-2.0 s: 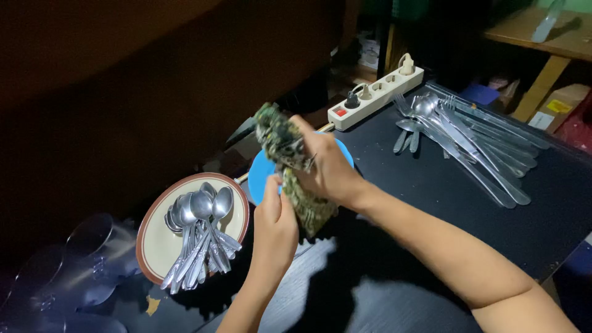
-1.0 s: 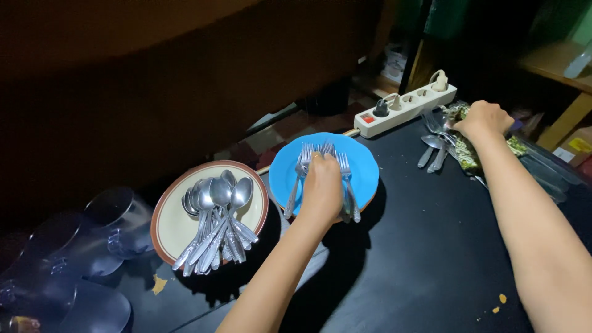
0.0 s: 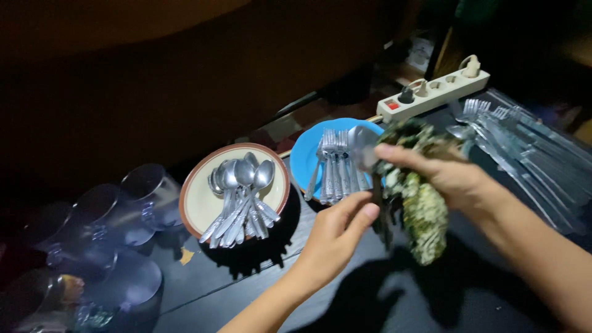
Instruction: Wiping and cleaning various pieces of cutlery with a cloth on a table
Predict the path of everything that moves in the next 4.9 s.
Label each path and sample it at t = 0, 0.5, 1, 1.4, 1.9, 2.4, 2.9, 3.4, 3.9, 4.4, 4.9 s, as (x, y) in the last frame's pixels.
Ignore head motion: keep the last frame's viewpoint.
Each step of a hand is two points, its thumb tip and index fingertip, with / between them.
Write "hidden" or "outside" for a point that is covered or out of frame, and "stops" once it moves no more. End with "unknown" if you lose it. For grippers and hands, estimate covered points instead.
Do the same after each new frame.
green patterned cloth: (416, 190) (374, 254) (394, 191) (433, 107) (392, 129) (380, 128) (373, 141) (316, 157) (315, 233) (349, 227) (357, 195)
metal spoon: (373, 176) (319, 247) (321, 271) (320, 271) (324, 169) (352, 169) (356, 176) (340, 129) (281, 172) (199, 154) (219, 198)
metal spoon: (377, 185) (316, 284) (323, 279) (324, 297) stops
metal spoon: (379, 190) (308, 296) (317, 277) (327, 302) stops
left hand: (374, 210)/(375, 199) (334, 249)/(345, 276) (316, 283)/(320, 272) (316, 290)/(318, 289) (328, 185)/(327, 197) (349, 189)/(356, 193) (354, 193)/(359, 204) (317, 177)/(317, 192) (251, 152)/(268, 141) (176, 131)/(187, 145) (218, 166)/(206, 154)
right hand: (381, 153)/(371, 162) (324, 226)/(348, 231) (367, 172)/(363, 167) (440, 45)/(402, 58) (403, 77)/(378, 91) (348, 118)/(379, 114) (363, 99)/(384, 142) (312, 151)/(306, 160) (281, 192)/(314, 214) (301, 213)/(344, 211) (319, 187)/(372, 180)

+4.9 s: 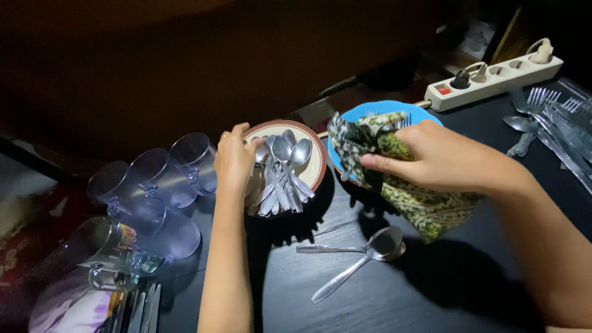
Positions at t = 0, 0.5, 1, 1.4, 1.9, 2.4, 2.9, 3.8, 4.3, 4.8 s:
green patterned cloth: (402, 176) (431, 115) (405, 125) (357, 217) (355, 208) (373, 114) (396, 123) (434, 104) (482, 100) (412, 152)
metal spoon: (357, 265) (367, 257) (359, 180) (307, 118) (354, 141) (371, 209) (393, 164) (276, 165) (289, 174) (289, 174)
metal spoon: (352, 249) (352, 249) (352, 249) (352, 249) (352, 249) (352, 249) (352, 249) (352, 249) (383, 263) (345, 214)
left hand: (259, 139)/(248, 128) (393, 259)/(375, 232) (342, 148)/(358, 143) (284, 89)/(303, 90) (337, 117)/(356, 114) (378, 184)/(386, 159) (390, 164)/(383, 168) (271, 159)/(269, 160) (404, 253)/(396, 238) (321, 121)/(354, 133)
right hand: (363, 165)/(421, 161) (422, 72)/(471, 103) (421, 69)/(373, 101) (331, 164)/(352, 188) (341, 153)/(353, 186) (367, 127)/(380, 135) (390, 97)/(424, 123) (435, 49)/(430, 65) (490, 19)/(430, 71) (432, 70)/(368, 106)

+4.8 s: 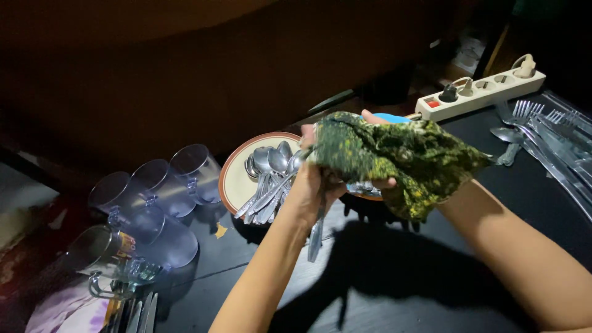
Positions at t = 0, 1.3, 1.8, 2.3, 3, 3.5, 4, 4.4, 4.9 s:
green patterned cloth: (398, 162) (325, 162) (376, 111) (378, 112) (361, 142) (330, 201) (397, 176) (395, 179) (386, 177)
metal spoon: (320, 215) (307, 216) (355, 161) (359, 163) (376, 104) (277, 143) (247, 181) (252, 186) (251, 170)
bunch of metal spoons: (270, 183) (270, 183) (270, 183) (270, 183) (270, 183) (270, 183) (270, 183) (270, 183) (279, 174)
left hand: (312, 133)/(345, 144) (289, 140)/(340, 146) (353, 155)/(357, 179) (353, 159)/(356, 179) (316, 155)/(312, 162) (262, 109)/(277, 114) (245, 136)/(246, 139) (251, 154)/(247, 145) (295, 187)/(276, 188)
right hand: (413, 85)/(356, 119) (338, 186)/(327, 145) (365, 116)/(371, 95) (358, 118)/(370, 98) (351, 129)/(351, 125) (319, 185)/(324, 200) (379, 167)/(419, 164) (374, 181)/(412, 174) (373, 181)/(407, 176)

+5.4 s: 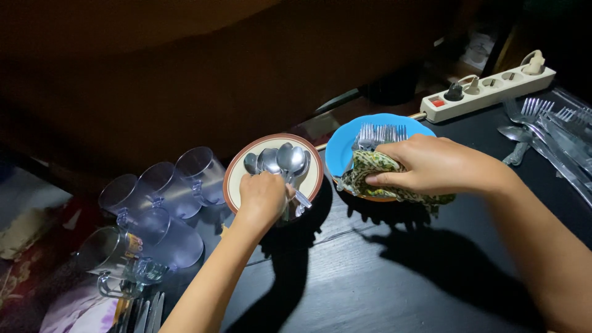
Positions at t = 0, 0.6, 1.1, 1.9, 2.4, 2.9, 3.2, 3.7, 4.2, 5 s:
green patterned cloth: (384, 180) (384, 179) (383, 176) outside outside outside outside (443, 264) (417, 216) (364, 161)
metal table knife: hidden hidden hidden hidden hidden outside outside (424, 259) (373, 181) (366, 135)
metal table knife: hidden hidden hidden hidden hidden hidden outside (448, 275) (405, 278) (405, 278)
left hand: (287, 186)/(276, 195) (300, 198)/(278, 186) (299, 199)/(268, 167) (344, 264)/(341, 240) unknown
right hand: (370, 183)/(400, 177) (368, 183)/(401, 177) (374, 179)/(389, 171) outside (566, 140)/outside (589, 156)/outside outside (448, 274)/(432, 262) (377, 197)/(375, 167) (356, 125)/(345, 118)

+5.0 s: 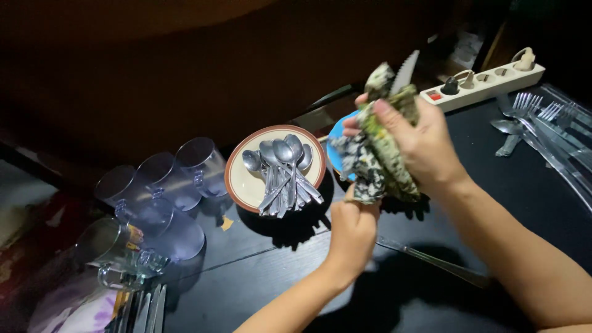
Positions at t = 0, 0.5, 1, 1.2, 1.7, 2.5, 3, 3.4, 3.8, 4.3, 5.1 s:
green patterned cloth: (379, 143) (442, 99) (374, 175) (345, 225) (366, 226) (390, 251) (405, 241) (391, 243) (404, 212) (397, 210) (384, 224)
metal table knife: (384, 116) (392, 164) (390, 106) (318, 161) (297, 174) (227, 283) (225, 273) (229, 268) stops
metal table knife: (416, 254) (416, 254) (416, 254) (416, 254) (416, 254) (416, 254) (405, 251) (391, 248) (375, 195) (379, 206) (376, 195)
left hand: (371, 204)/(373, 205) (369, 194)/(375, 218) (311, 153)/(309, 160) (316, 147)/(315, 118) (271, 137)/(287, 129) (222, 235)/(223, 230) (226, 235)/(218, 220) (322, 265)/(309, 277) (384, 234)/(386, 246) (368, 265)/(367, 276) (368, 242)/(360, 204)
right hand: (373, 107)/(360, 101) (467, 49)/(443, 42) (362, 139)/(365, 165) (318, 188)/(328, 217) (333, 201)/(355, 222) (379, 266)/(397, 255) (403, 255)/(405, 240) (391, 258)/(389, 239) (383, 190)/(381, 174) (377, 187)/(366, 181) (384, 188)/(357, 182)

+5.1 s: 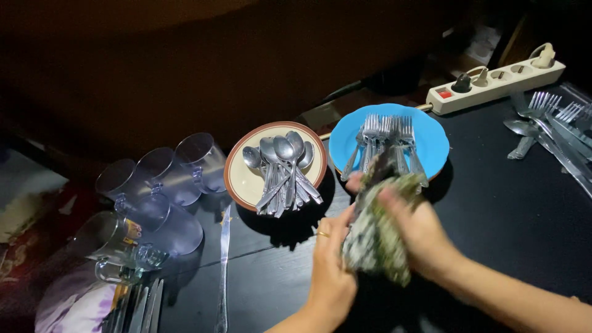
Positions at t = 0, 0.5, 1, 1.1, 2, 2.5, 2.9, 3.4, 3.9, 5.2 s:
green patterned cloth: (379, 229) (376, 263) (373, 248) (371, 248) (418, 203) (463, 167) (504, 142) outside outside (411, 272)
metal table knife: (372, 199) (330, 212) (293, 199) (302, 191) (373, 227) (218, 263) (230, 251) (236, 248) stops
bunch of metal table knives: hidden hidden hidden hidden hidden hidden hidden outside outside (368, 268)
left hand: (363, 247)/(357, 207) (334, 194)/(351, 192) (272, 175)/(289, 162) (303, 185)/(310, 177) (360, 260)/(351, 254) (221, 269)/(213, 272) (220, 262)/(217, 260) unknown
right hand: (380, 192)/(355, 184) (335, 240)/(342, 256) (343, 233)/(351, 244) (351, 231)/(372, 247) (417, 161)/(406, 165) (486, 114)/(467, 119) (532, 86)/(513, 93) outside (586, 160)/outside (365, 257)/(382, 260)

